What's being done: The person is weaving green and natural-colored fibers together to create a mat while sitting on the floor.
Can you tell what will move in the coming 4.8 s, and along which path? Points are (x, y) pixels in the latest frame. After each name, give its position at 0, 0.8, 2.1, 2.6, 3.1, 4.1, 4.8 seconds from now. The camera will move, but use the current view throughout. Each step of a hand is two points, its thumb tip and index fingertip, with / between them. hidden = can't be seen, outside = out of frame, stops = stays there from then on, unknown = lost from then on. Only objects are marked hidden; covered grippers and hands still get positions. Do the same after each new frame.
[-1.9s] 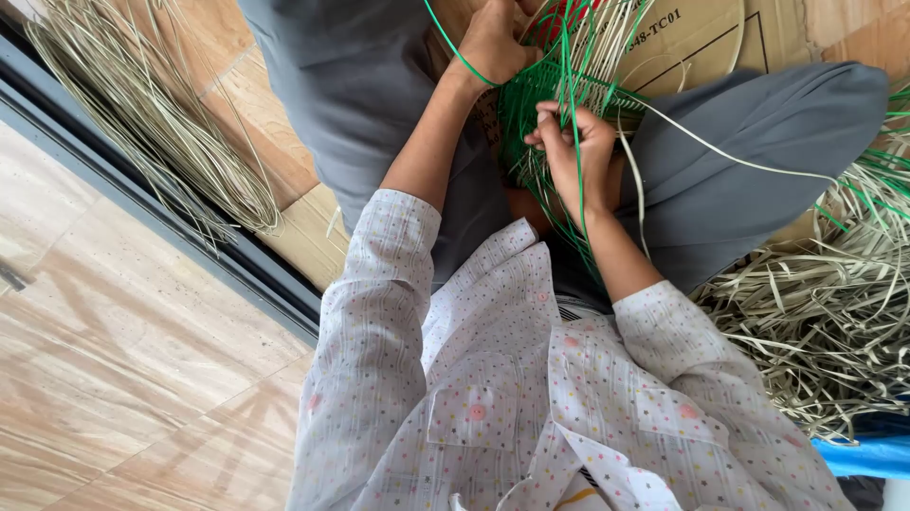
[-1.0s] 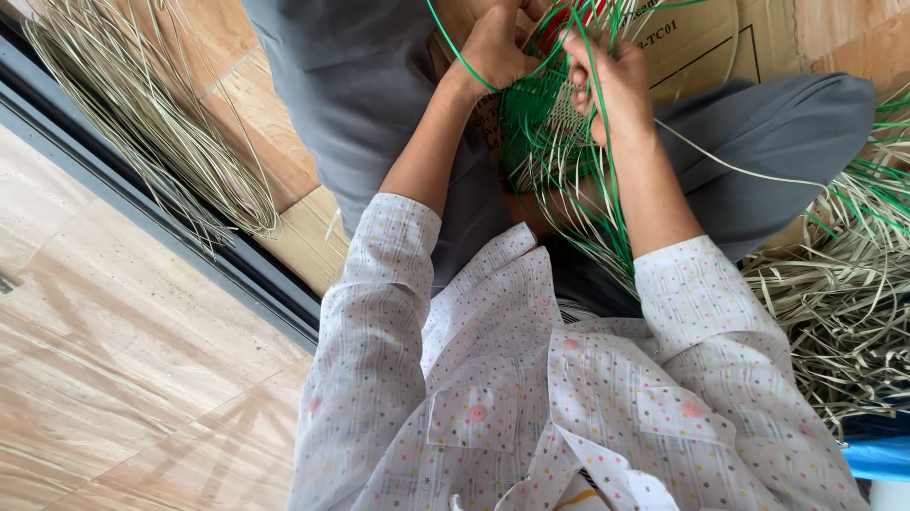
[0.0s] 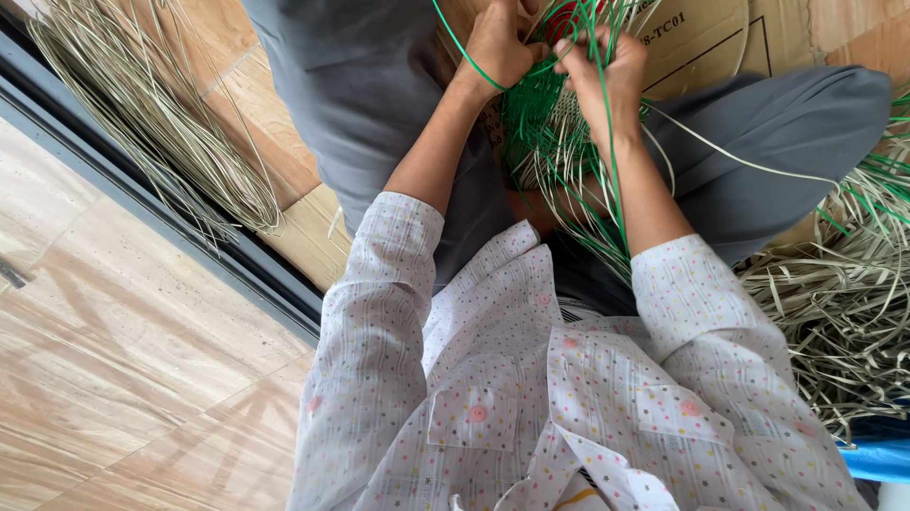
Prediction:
right hand: (559, 43)/(566, 50) (587, 73)/(594, 87) (560, 62)/(563, 61) (554, 53)/(561, 53) (535, 107)/(539, 110) (547, 98)/(539, 102) (539, 108)/(533, 118)

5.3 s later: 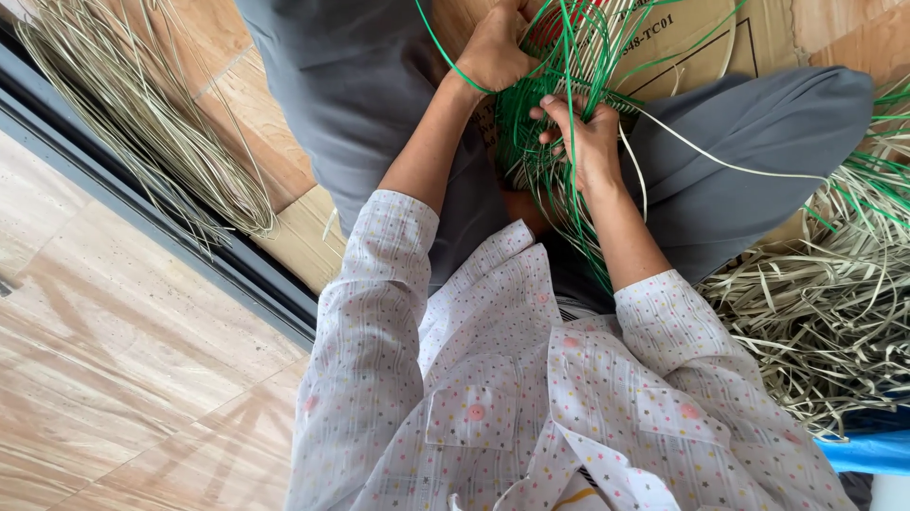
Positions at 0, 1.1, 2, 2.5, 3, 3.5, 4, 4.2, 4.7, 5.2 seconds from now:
left hand: (533, 65)/(527, 33) (553, 61)/(539, 15) (538, 53)/(536, 20) (544, 55)/(533, 15) (544, 55)/(537, 20) (538, 63)/(533, 24) (545, 69)/(532, 26) (544, 70)/(529, 30) (536, 78)/(546, 18) (551, 59)/(554, 3)
right hand: (546, 99)/(545, 107) (582, 15)/(595, 22) (554, 52)/(553, 50) (557, 49)/(565, 57) (562, 48)/(573, 50) (545, 100)/(540, 106) (546, 100)/(540, 99) (537, 105)/(535, 110) (560, 74)/(554, 81) (566, 60)/(566, 56)

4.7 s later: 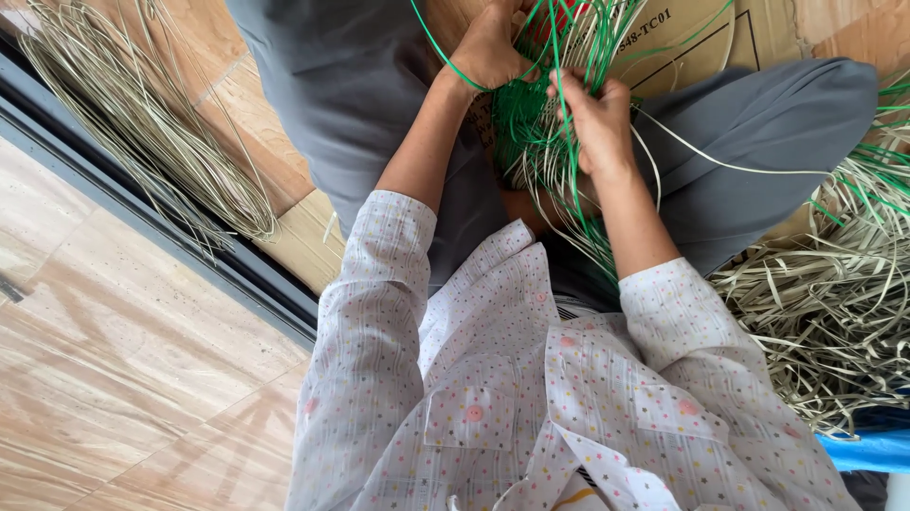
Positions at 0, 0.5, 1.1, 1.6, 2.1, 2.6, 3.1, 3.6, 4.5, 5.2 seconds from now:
left hand: (534, 76)/(543, 15) (550, 57)/outside (548, 63)/(542, 1) (547, 67)/(545, 9) (549, 64)/(551, 14) (549, 67)/(558, 14) (555, 52)/outside (543, 69)/(556, 31) (548, 80)/(570, 10) (550, 58)/outside
right hand: (558, 71)/(552, 78) (564, 57)/(564, 54) (539, 89)/(552, 107) (559, 86)/(557, 91) (543, 91)/(545, 101) (563, 55)/(571, 47) (567, 58)/(570, 63) (556, 92)/(553, 84) (592, 26)/(593, 40) (560, 71)/(562, 74)

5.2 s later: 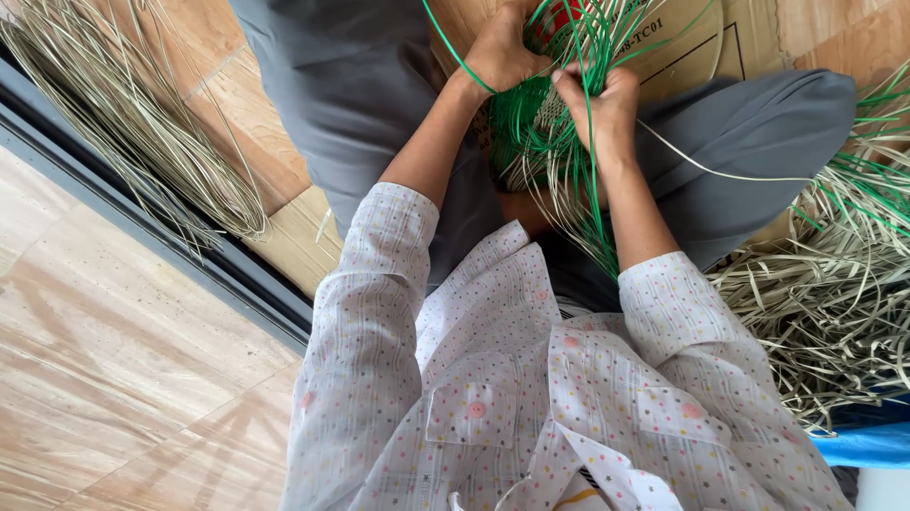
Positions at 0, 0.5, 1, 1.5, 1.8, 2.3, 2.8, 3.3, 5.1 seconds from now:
partly woven green and natural fiber mat: (543, 111) (542, 114) (547, 114) (535, 131) (539, 127) (546, 125) (553, 125) (557, 128) (574, 108)
left hand: (547, 62)/outside (562, 72)/outside (560, 65)/(548, 25) (525, 51)/(533, 43) (554, 53)/(557, 45) (558, 61)/(553, 22) (567, 65)/(566, 21) (574, 49)/outside (597, 33)/outside
right hand: (557, 74)/(559, 78) (547, 95)/(547, 97) (498, 96)/(574, 42) (479, 111)/(500, 69) (521, 103)/(516, 98) (649, 222)/(568, 160) (676, 264)/(583, 182) (687, 237)/(605, 166) (645, 385)/(627, 364)

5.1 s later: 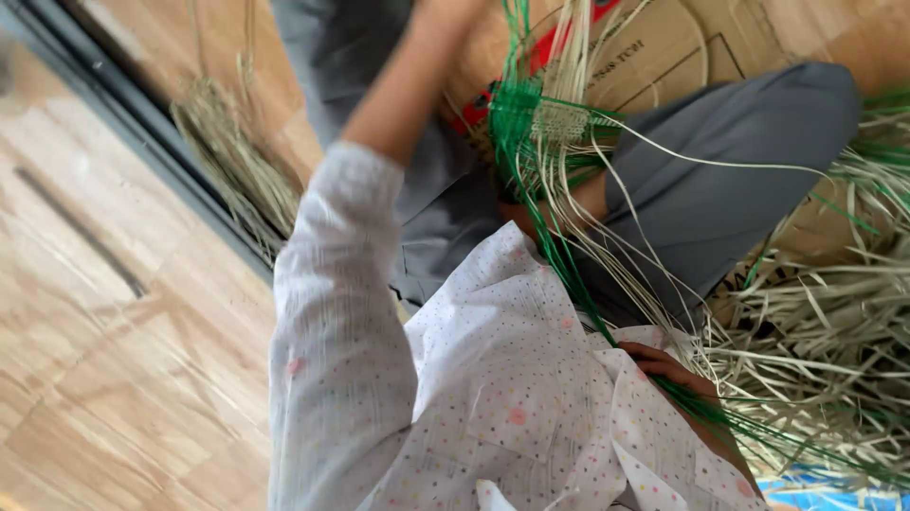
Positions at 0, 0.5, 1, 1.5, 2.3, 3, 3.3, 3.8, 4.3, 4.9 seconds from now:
left hand: (567, 57)/outside (551, 189)/(564, 137) (533, 214)/(533, 225) (477, 415)/(492, 382) (363, 259)/(356, 248) (539, 106)/(530, 120) (537, 114)/(534, 108) (531, 109)/(544, 100) (529, 111)/(530, 100) (527, 118)/(536, 94)
right hand: (656, 387)/(634, 363) (730, 473)/(749, 449) (689, 129)/(693, 100) (543, 127)/(560, 111) (548, 127)/(565, 116) (543, 234)/(542, 216) (576, 131)/(578, 128) (633, 132)/(621, 99) (660, 397)/(642, 369) (568, 134)/(566, 88)

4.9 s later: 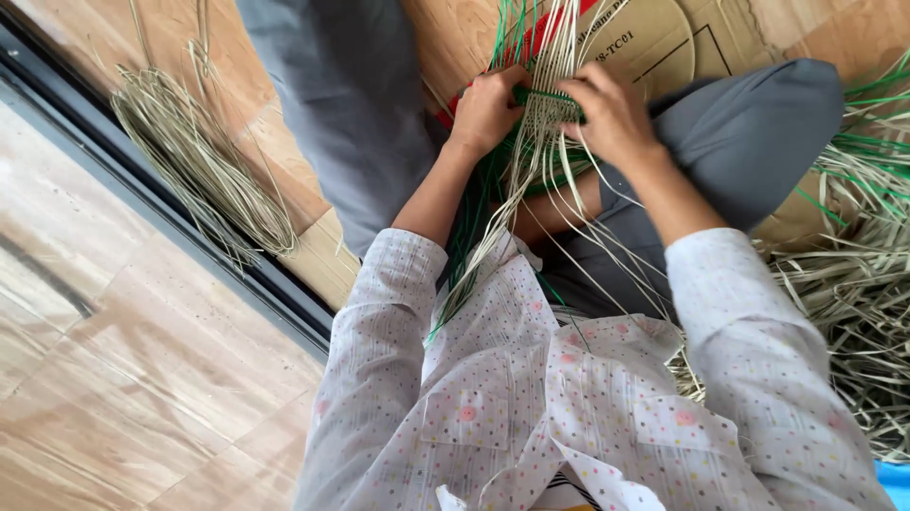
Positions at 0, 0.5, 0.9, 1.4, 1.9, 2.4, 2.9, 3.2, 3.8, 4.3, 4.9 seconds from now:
left hand: (515, 113)/(524, 88) (510, 57)/(496, 53) (534, 75)/(522, 45) (534, 102)/(533, 55) (538, 96)/(530, 58) (533, 86)/(496, 37) (527, 87)/(533, 89) (535, 86)/(526, 81) (521, 87)/(528, 91) (519, 87)/(539, 90) (520, 92)/(530, 100)
right hand: (558, 130)/(557, 82) (532, 102)/(532, 94) (538, 101)/(542, 98) (540, 95)/(541, 91) (536, 94)/(540, 88) (544, 92)/(543, 87) (538, 98)/(542, 89) (543, 104)/(547, 108) (535, 103)/(541, 93) (542, 87)/(552, 72) (541, 117)/(543, 110)

